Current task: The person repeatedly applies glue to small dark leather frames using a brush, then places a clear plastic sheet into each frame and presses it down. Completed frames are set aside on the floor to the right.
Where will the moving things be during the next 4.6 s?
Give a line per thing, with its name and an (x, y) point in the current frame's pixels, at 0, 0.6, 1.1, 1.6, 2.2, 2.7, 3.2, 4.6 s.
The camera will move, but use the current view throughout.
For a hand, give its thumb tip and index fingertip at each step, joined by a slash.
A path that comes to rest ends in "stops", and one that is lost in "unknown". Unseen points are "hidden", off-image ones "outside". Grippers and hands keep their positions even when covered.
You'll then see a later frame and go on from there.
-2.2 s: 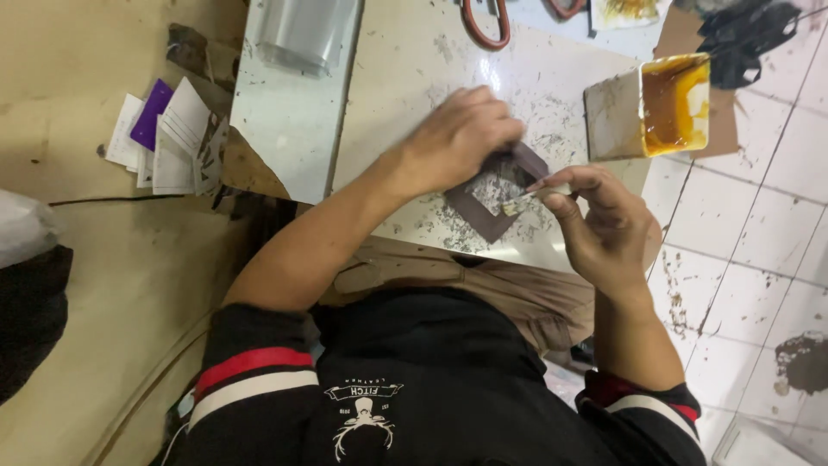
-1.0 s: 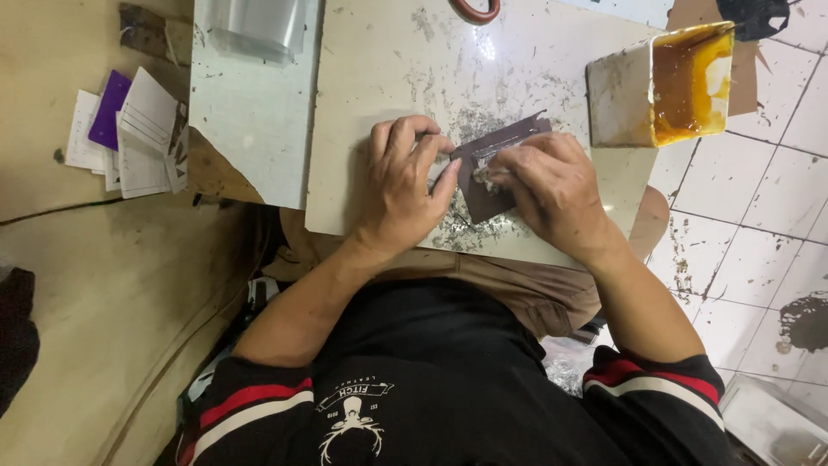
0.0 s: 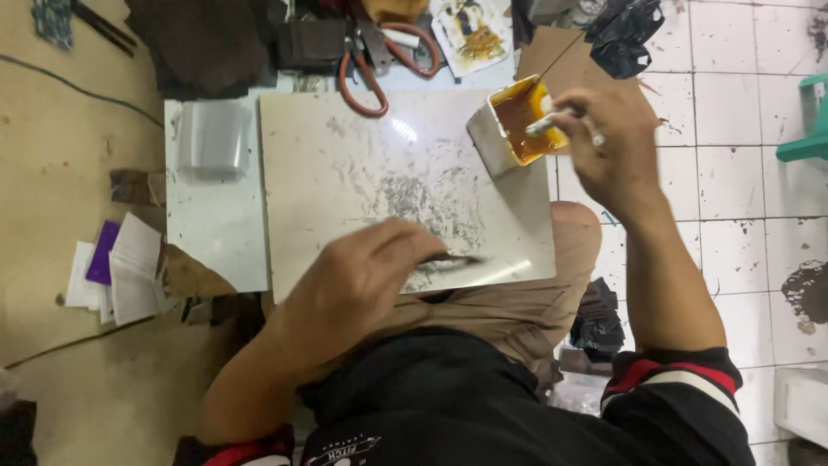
dark brown leather frame: (442, 261) (405, 222) (405, 220) (406, 222) (407, 220) (405, 229) (399, 234) (397, 228)
small white glue brush: (554, 120) (551, 121) (420, 185) (391, 191) (402, 231) (451, 244) (461, 221) (375, 246)
left hand: (425, 257)/(442, 243) (360, 195)/(354, 170) (365, 199)/(358, 182) (362, 201)/(356, 194) (366, 200)/(355, 196) (370, 213)/(371, 211) (417, 187)/(444, 181) (339, 214)/(343, 206)
right hand: (556, 117)/(554, 109) (554, 113)/(553, 108) (405, 188)/(406, 182) (385, 186)/(389, 183) (394, 226)/(396, 221) (446, 243)/(445, 238) (461, 218)/(463, 197) (371, 249)/(367, 241)

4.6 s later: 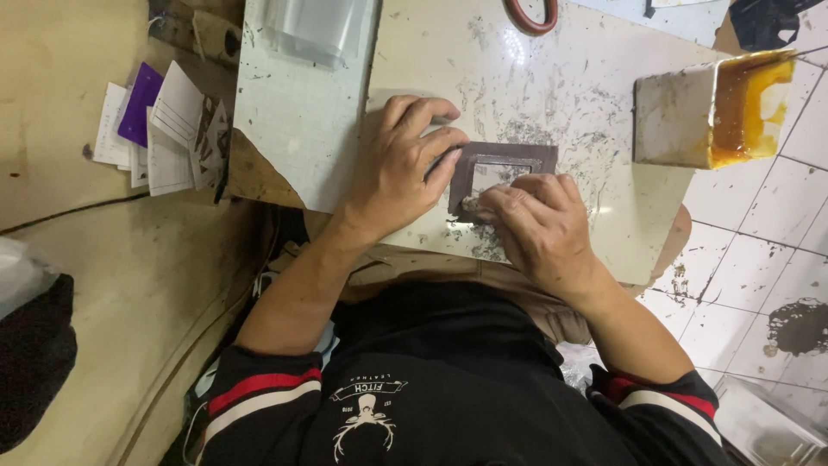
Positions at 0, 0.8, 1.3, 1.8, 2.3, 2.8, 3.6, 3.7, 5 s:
dark brown leather frame: (502, 183) (511, 214) stops
small white glue brush: (481, 203) (619, 143) stops
clear plastic sheet: hidden hidden hidden outside (528, 244) (514, 242) (506, 221) stops
left hand: (453, 152)/(462, 145) (464, 159)/(477, 150) (393, 114)/(404, 86) (364, 43)/(341, 11) (529, 295)/(535, 204) (505, 239)/(494, 243) (497, 217)/(480, 230) stops
right hand: (487, 211)/(484, 200) (610, 189)/(620, 156) (573, 193)/(579, 196) (580, 193)/(577, 181) (561, 257)/(560, 243) (555, 243)/(556, 241) (549, 213)/(557, 222) (549, 212)/(556, 222) (543, 220)/(554, 214)

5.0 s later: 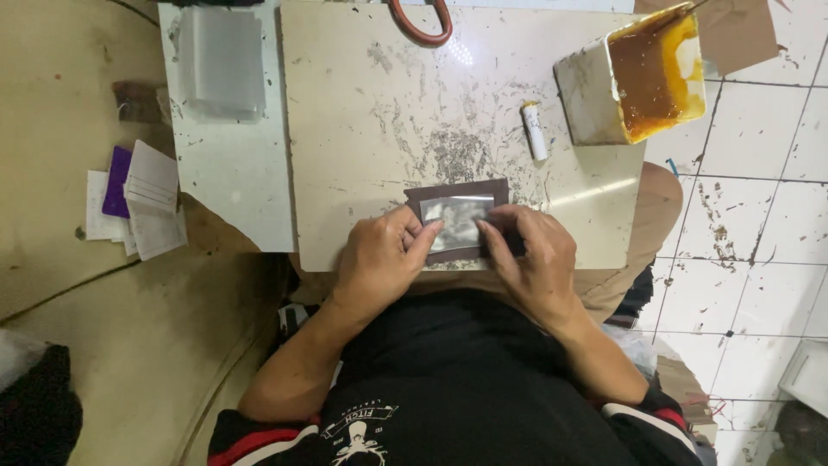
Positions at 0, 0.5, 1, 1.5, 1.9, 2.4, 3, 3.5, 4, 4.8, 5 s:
left hand: (436, 228)/(419, 243) (436, 227)/(419, 243) (438, 231)/(413, 242) (423, 241)/(425, 230) (469, 237)/(460, 230) (462, 261)/(465, 253) (423, 279)/(424, 260) (423, 283)/(420, 263) (434, 241)/(432, 213) (457, 275)/(454, 258) (445, 273)/(445, 257)
right hand: (479, 224)/(489, 216) (480, 229)/(482, 216) (475, 231)/(483, 217) (437, 204)/(473, 143) (484, 201)/(526, 135) (486, 245)/(522, 164) (455, 250)/(459, 162) (437, 243)/(422, 155) (474, 210)/(514, 131) (471, 254)/(491, 169) (494, 250)/(520, 157)

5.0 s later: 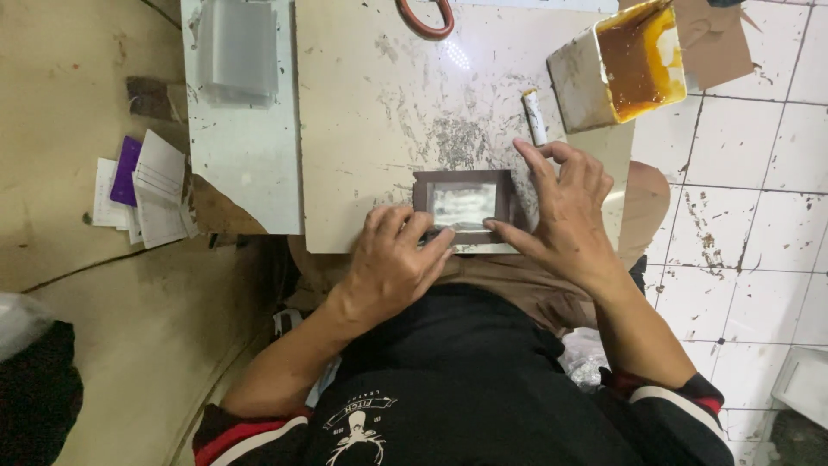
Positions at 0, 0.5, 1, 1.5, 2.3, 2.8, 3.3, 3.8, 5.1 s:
dark brown leather frame: (463, 206) (463, 206) (466, 206) (481, 223) (765, 285) (666, 265) (666, 265) hidden hidden
small white glue brush: (534, 118) (534, 118) (534, 118) (534, 118) (534, 118) (534, 118) (534, 118) (534, 118) (569, 157)
clear plastic sheet: (463, 206) (463, 206) (471, 210) (493, 228) (770, 286) (666, 265) (666, 265) hidden hidden
left hand: (445, 250)/(446, 235) (409, 196)/(395, 168) (416, 190)/(410, 170) (448, 204)/(456, 201) (632, 260)/(651, 249) (628, 253)/(643, 248) (628, 249)/(627, 252) (559, 209)/(522, 229) (397, 120)/(426, 98)
right hand: (492, 229)/(517, 137) (435, 205)/(428, 143) (505, 190)/(492, 134) (490, 240)/(513, 168) (797, 285)/(796, 287) (671, 293)/(666, 296) (696, 258)/(678, 260) (573, 195)/(587, 177) (565, 164)/(580, 140)

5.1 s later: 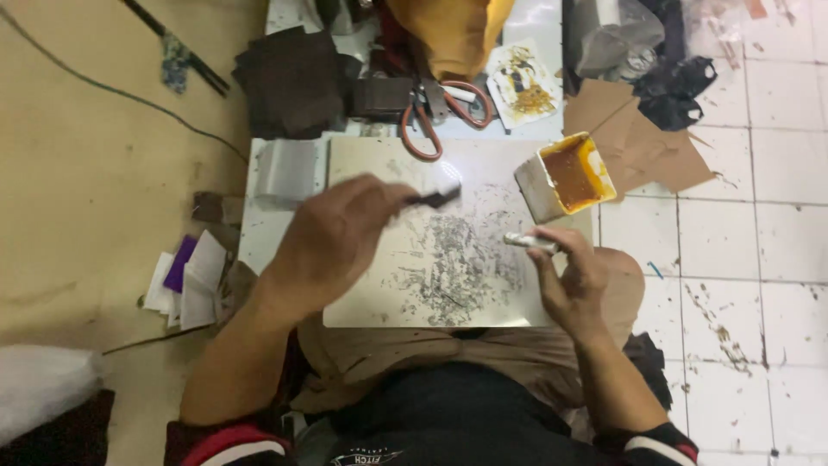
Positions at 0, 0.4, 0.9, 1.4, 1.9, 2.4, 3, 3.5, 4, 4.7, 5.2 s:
dark brown leather frame: (431, 198) (470, 263) (464, 260) (462, 256) (461, 258) (456, 256) (459, 257) (463, 258) (460, 270) stops
small white glue brush: (533, 242) (591, 169) (572, 173) (602, 180) (514, 269) (452, 225) (454, 248) (456, 284) (484, 267) (435, 271) (447, 291)
left hand: (392, 214)/(411, 200) (469, 237)/(464, 212) (446, 228)/(450, 223) (429, 245)/(426, 222) (429, 251)/(429, 217) (423, 251)/(428, 225) (424, 250)/(427, 226) (428, 249)/(429, 227) (449, 233)/(469, 216) (410, 279)/(409, 270) (423, 288)/(413, 273)
right hand: (526, 246)/(533, 228) (593, 165)/(589, 153) (572, 169)/(570, 155) (602, 175)/(603, 161) (515, 265)/(516, 248) (448, 221)/(449, 212) (451, 246)/(449, 234) (449, 284)/(447, 268) (483, 267)/(482, 252) (431, 270)/(429, 262) (450, 296)/(443, 289)

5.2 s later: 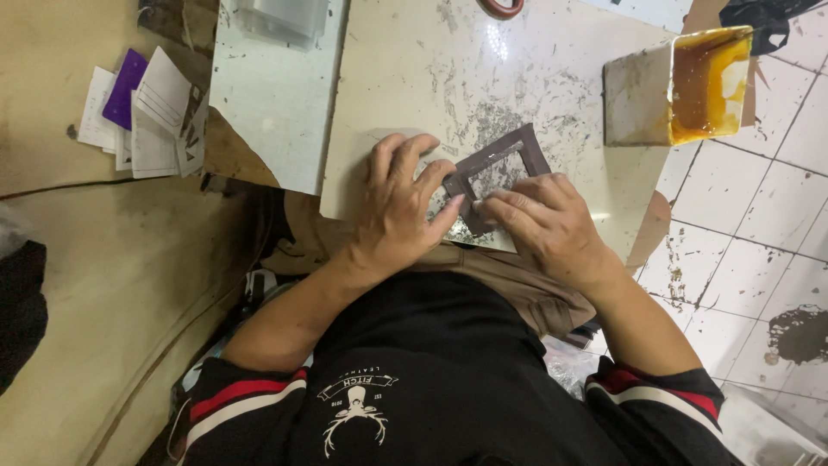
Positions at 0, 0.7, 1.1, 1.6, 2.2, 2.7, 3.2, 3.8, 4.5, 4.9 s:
dark brown leather frame: (498, 177) (510, 188) (513, 224) (503, 169) (494, 170) (495, 168) (496, 166) (491, 172) (498, 191) (482, 176)
small white glue brush: (484, 205) (715, 170) (726, 86) (753, 106) (509, 123) (493, 130) (491, 176) (559, 214) (585, 205) (482, 155)
left hand: (455, 195)/(447, 174) (461, 207)/(466, 194) (534, 196)/(569, 164) (466, 124)/(470, 96) (451, 140)/(458, 117) (453, 138)/(456, 122) (457, 139)/(454, 120) (462, 147)/(465, 132) (520, 108)/(548, 120) (440, 144)/(443, 117)
right hand: (493, 215)/(485, 203) (761, 166)/(737, 172) (731, 83)/(732, 75) (763, 102)/(756, 88) (508, 126)/(510, 109) (500, 123)/(504, 118) (494, 173)/(496, 160) (570, 216)/(576, 203) (591, 207)/(603, 191) (483, 154)/(486, 148)

